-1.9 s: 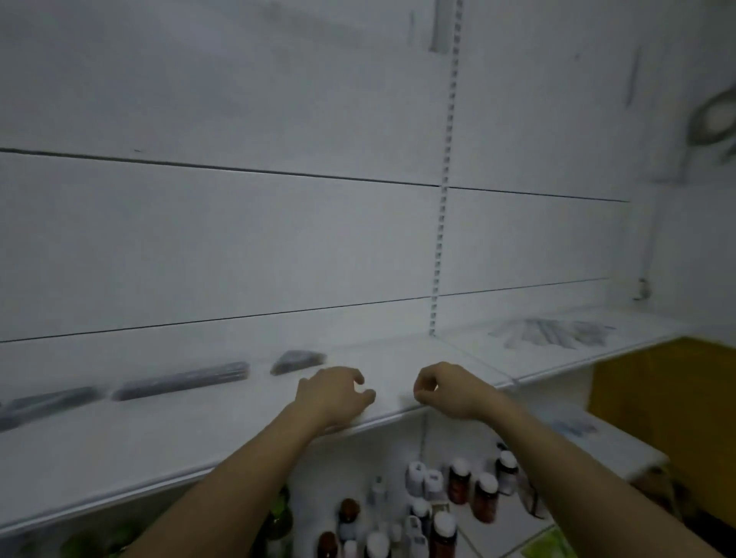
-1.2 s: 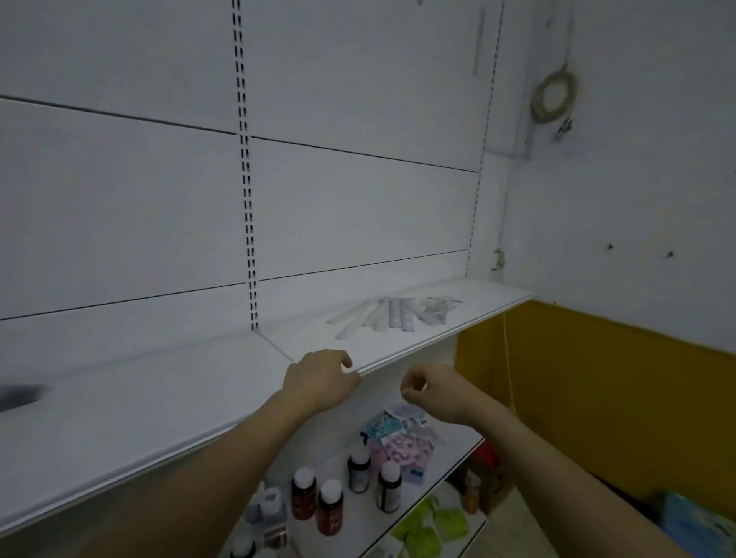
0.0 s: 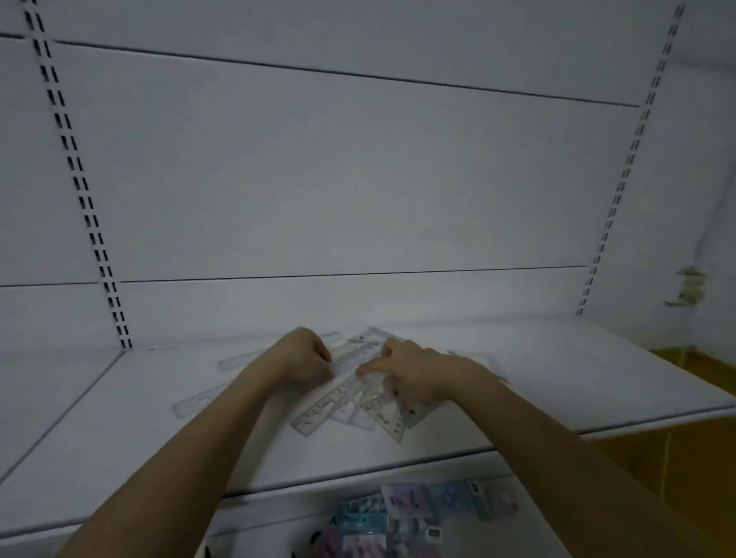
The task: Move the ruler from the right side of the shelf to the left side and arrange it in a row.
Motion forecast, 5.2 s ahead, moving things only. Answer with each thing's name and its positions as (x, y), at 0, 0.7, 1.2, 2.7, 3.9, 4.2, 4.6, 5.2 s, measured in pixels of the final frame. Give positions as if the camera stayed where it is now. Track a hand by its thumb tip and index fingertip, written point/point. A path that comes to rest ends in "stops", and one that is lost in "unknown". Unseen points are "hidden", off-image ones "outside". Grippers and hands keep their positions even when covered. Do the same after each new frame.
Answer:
clear straight ruler: (351, 352) (325, 339) (340, 315) outside outside outside outside outside
clear straight ruler: hidden hidden (312, 344) outside outside outside outside hidden
left hand: (331, 375)/(327, 366) (296, 351)/(307, 352) (325, 350)/(317, 346) outside outside outside outside outside
right hand: (388, 386)/(356, 368) (354, 333)/(361, 340) (350, 318)/(350, 325) outside outside outside outside outside

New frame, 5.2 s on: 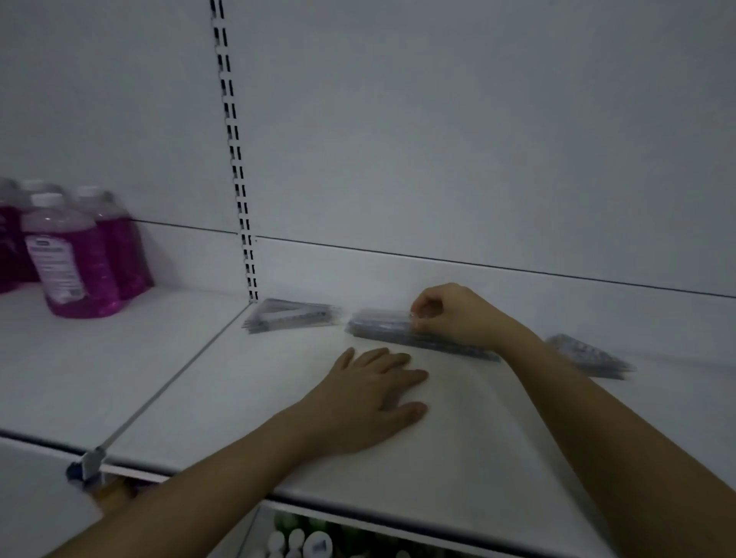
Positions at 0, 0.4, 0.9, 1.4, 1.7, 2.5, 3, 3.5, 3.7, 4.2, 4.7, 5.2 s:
clear straight ruler: (414, 321) (399, 326) (399, 326) hidden hidden hidden hidden hidden hidden hidden hidden hidden
left hand: (422, 403)/(426, 364) (419, 399)/(421, 363) (441, 395)/(423, 369) outside outside outside outside outside outside outside outside outside
right hand: (409, 323)/(412, 313) (409, 316)/(413, 303) (482, 418)/(491, 405) outside unknown

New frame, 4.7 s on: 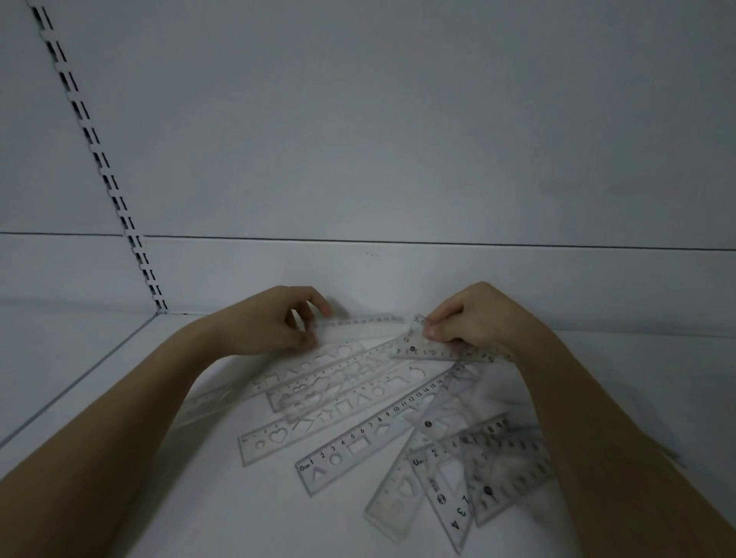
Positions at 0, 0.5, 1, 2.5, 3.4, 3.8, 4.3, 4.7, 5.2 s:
clear straight ruler: (345, 323) (315, 313) (91, 316) outside outside outside hidden hidden hidden
clear triangle ruler: (435, 339) (429, 323) (258, 291) outside outside outside outside outside outside
left hand: (310, 340)/(330, 318) (302, 332)/(304, 309) (68, 342)/(74, 310) outside outside outside outside outside outside
right hand: (424, 335)/(425, 331) (420, 305)/(420, 307) (238, 289)/(269, 264) outside outside outside outside outside outside

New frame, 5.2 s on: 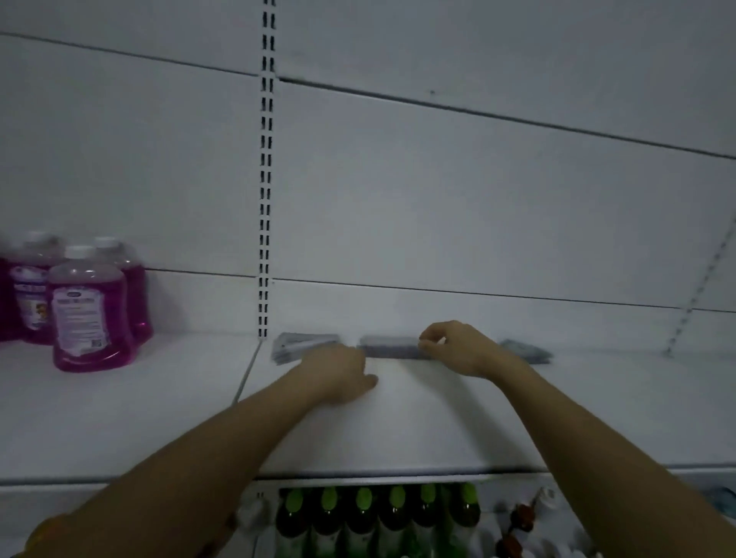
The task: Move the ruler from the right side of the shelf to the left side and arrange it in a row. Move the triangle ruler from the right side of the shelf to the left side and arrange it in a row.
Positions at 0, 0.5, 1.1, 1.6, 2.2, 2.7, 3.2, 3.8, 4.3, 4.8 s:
clear stencil ruler: hidden hidden hidden hidden outside outside outside outside (731, 366) outside
left hand: (376, 374)/(356, 375) outside/(706, 396) outside outside outside outside outside outside outside/(730, 360) outside
right hand: (422, 340)/(419, 345) outside outside outside outside outside outside outside outside outside

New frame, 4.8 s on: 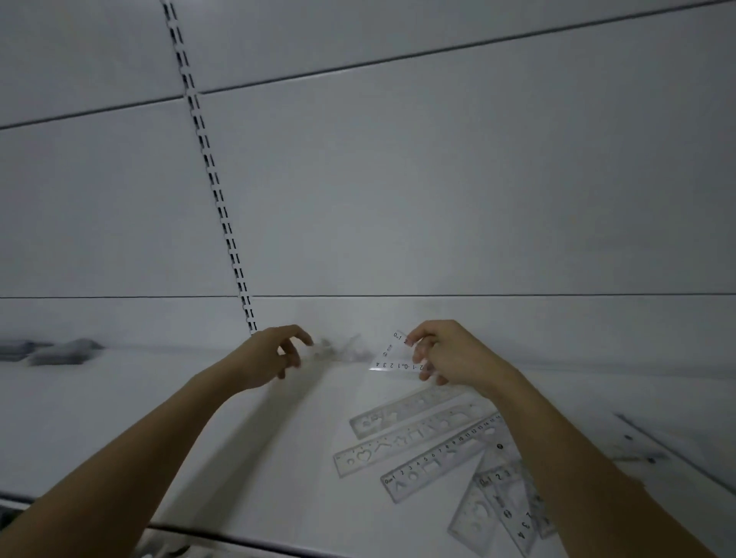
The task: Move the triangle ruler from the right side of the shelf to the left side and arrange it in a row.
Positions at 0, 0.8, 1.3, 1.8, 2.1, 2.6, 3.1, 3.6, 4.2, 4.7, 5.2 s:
clear stencil ruler: (322, 347) outside outside outside outside outside outside hidden hidden hidden hidden
clear numbered triangle ruler: (400, 356) outside outside outside outside outside outside outside outside outside outside
left hand: (287, 355)/(308, 350) outside outside outside outside outside/(7, 334) outside outside outside outside outside
right hand: (437, 354)/(409, 350) outside outside outside outside outside outside outside outside outside outside

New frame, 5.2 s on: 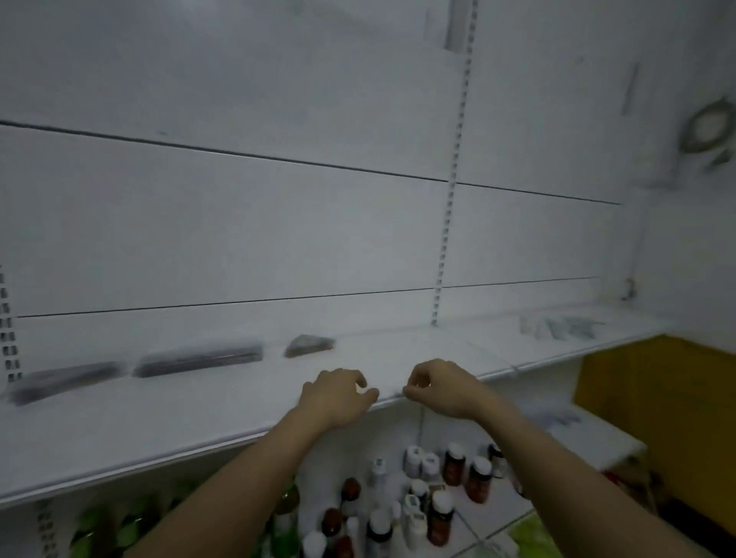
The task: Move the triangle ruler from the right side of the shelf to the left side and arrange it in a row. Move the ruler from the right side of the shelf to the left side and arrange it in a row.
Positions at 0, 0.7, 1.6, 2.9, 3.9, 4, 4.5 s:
clear stencil ruler: hidden hidden (549, 321) (549, 315) (528, 309) (523, 312) (473, 358)
clear triangle ruler: hidden hidden hidden (580, 327) (554, 299) (550, 303) (493, 328)
left hand: (381, 389)/(367, 383) (590, 376)/(577, 372) (547, 325)/(535, 321) (545, 319)/(542, 318) (527, 314)/(516, 310) (524, 318)/(510, 314) (475, 367)/(452, 359)
right hand: (403, 389)/(409, 390) (625, 391)/(621, 394) (595, 320)/(586, 321) (579, 325)/(572, 323) (557, 303)/(540, 286) (553, 307)/(538, 292) (499, 336)/(481, 315)

